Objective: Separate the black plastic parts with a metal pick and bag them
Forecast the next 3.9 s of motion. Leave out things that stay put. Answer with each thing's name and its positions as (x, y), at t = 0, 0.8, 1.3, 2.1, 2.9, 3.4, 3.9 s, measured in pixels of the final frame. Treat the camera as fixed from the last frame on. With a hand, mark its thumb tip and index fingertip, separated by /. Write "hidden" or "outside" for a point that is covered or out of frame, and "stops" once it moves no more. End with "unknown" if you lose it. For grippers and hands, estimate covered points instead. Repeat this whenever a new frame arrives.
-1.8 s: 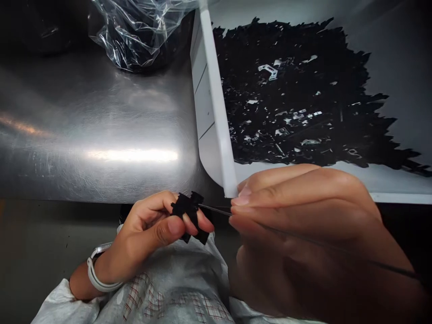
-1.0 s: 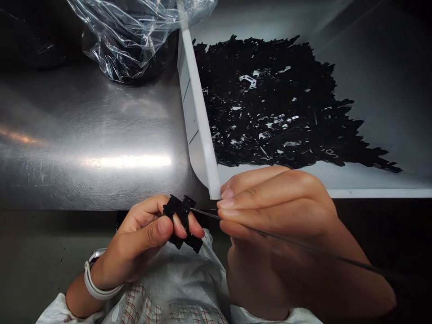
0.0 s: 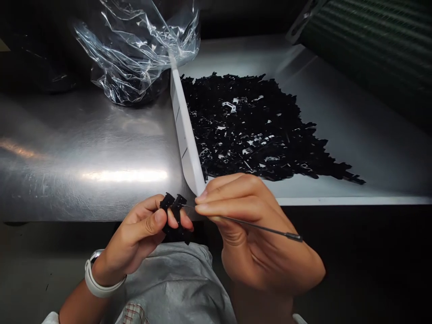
thin metal pick: (240, 222) (238, 223) (234, 222) (307, 213) (269, 210) (242, 216) (220, 222)
pair of black plastic parts: (174, 216) (171, 213) (173, 210) (171, 216) (180, 228) (180, 224) (185, 223)
left hand: (169, 206)/(172, 226) (166, 203)/(168, 225) (171, 203)/(172, 225) (166, 208)/(171, 227) (166, 214)/(174, 240) (166, 206)/(177, 236) (178, 205)/(182, 236)
right hand: (201, 206)/(190, 210) (200, 205)/(195, 214) (194, 200)/(198, 214) (260, 200)/(250, 221) (247, 203)/(230, 225) unknown

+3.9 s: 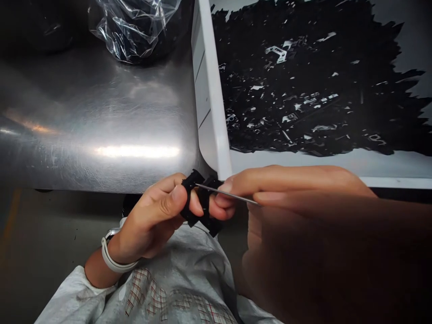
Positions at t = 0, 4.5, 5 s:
thin metal pick: (250, 201) (247, 179) (245, 178)
pair of black plastic parts: (201, 200) (211, 213) (216, 213)
left hand: (194, 177)/(196, 213) (208, 195)/(207, 236) (216, 190)/(207, 227)
right hand: (221, 202)/(221, 227) (198, 205)/(221, 212) (195, 178)/(229, 210)

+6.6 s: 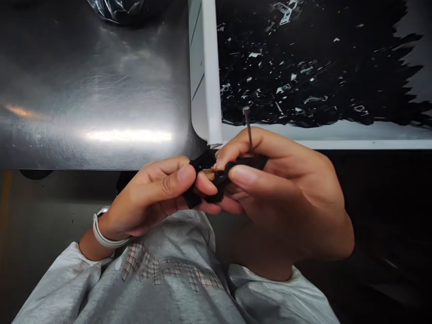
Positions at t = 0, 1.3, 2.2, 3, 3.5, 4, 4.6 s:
thin metal pick: hidden (265, 152) hidden (277, 137) (260, 147) (292, 145) (266, 149)
pair of black plastic parts: (217, 177) (228, 187) (233, 186) (229, 180) (223, 173) (223, 174) (215, 171)
left hand: (206, 158)/(215, 195) (205, 196)/(226, 230) (211, 203)/(229, 199) (200, 192)/(226, 191) (206, 190)/(229, 182) (179, 182)/(191, 149) (189, 162)/(223, 170)

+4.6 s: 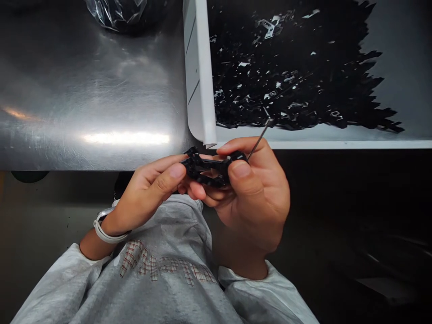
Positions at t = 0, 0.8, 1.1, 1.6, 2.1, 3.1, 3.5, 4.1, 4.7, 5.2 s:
thin metal pick: (255, 148) (274, 154) (275, 151) (266, 149) (339, 188) (305, 160) (344, 171) (260, 157) (220, 145) (264, 156)
pair of black plastic parts: (211, 168) (222, 171) (224, 169) (221, 170) (255, 209) (239, 170) (247, 183) (231, 176) (213, 171) (223, 172)
left hand: (189, 160)/(218, 168) (184, 163)/(236, 156) (199, 162)/(232, 160) (203, 161)/(218, 167) (218, 204)/(249, 187) (208, 167)/(256, 157) (200, 172)/(255, 159) (210, 178)/(242, 161) (223, 191)/(229, 164) (216, 174)/(249, 156)
right hand: (231, 152)/(221, 154) (243, 159)/(239, 155) (244, 155)/(236, 155) (238, 154)/(230, 153) (305, 203)/(241, 187) (270, 170)/(261, 159) (261, 192)/(277, 176) (262, 164)/(238, 176) (222, 153)/(215, 172) (252, 152)/(226, 178)

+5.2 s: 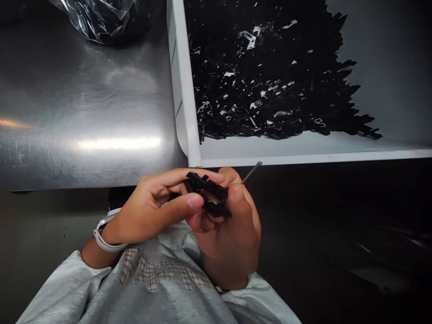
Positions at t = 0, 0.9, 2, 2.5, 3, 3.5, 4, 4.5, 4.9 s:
thin metal pick: (246, 178) (248, 188) (233, 184) (233, 185) (236, 183) (224, 176) (225, 183) (230, 187) (233, 192)
pair of black plastic parts: (208, 193) (204, 196) (204, 193) (204, 194) (212, 203) (202, 199) (200, 200) (201, 205) (204, 208)
left hand: (201, 197)/(232, 178) (214, 170)/(205, 191) (192, 161)/(201, 188) (188, 180)/(197, 171) (194, 186)/(196, 197) (198, 211)/(191, 210) (199, 217)/(196, 210) (199, 222)/(198, 211) (196, 229)/(203, 213)
right hand: (233, 175)/(212, 197) (227, 179)/(217, 196) (218, 192)/(217, 193) (217, 190)/(217, 195) (223, 200)/(219, 196) (207, 185)/(206, 190) (202, 194)/(201, 193) (208, 191)/(201, 196) (209, 210)/(203, 191)

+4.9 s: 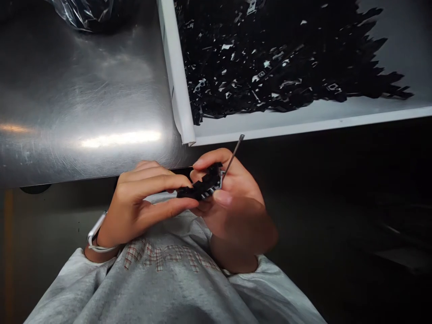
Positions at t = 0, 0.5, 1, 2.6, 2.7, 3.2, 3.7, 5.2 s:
thin metal pick: (229, 165) (232, 164) (225, 162) (244, 154) (247, 154) (230, 170) (226, 171) hidden
left hand: (196, 208)/(202, 191) (194, 206)/(199, 193) (195, 206)/(191, 197) outside unknown
right hand: (204, 185)/(199, 168) (209, 188)/(199, 169) (213, 167)/(193, 174) (246, 151)/(214, 174) (249, 151)/(216, 177) (230, 169)/(205, 188) (226, 170)/(201, 189) unknown

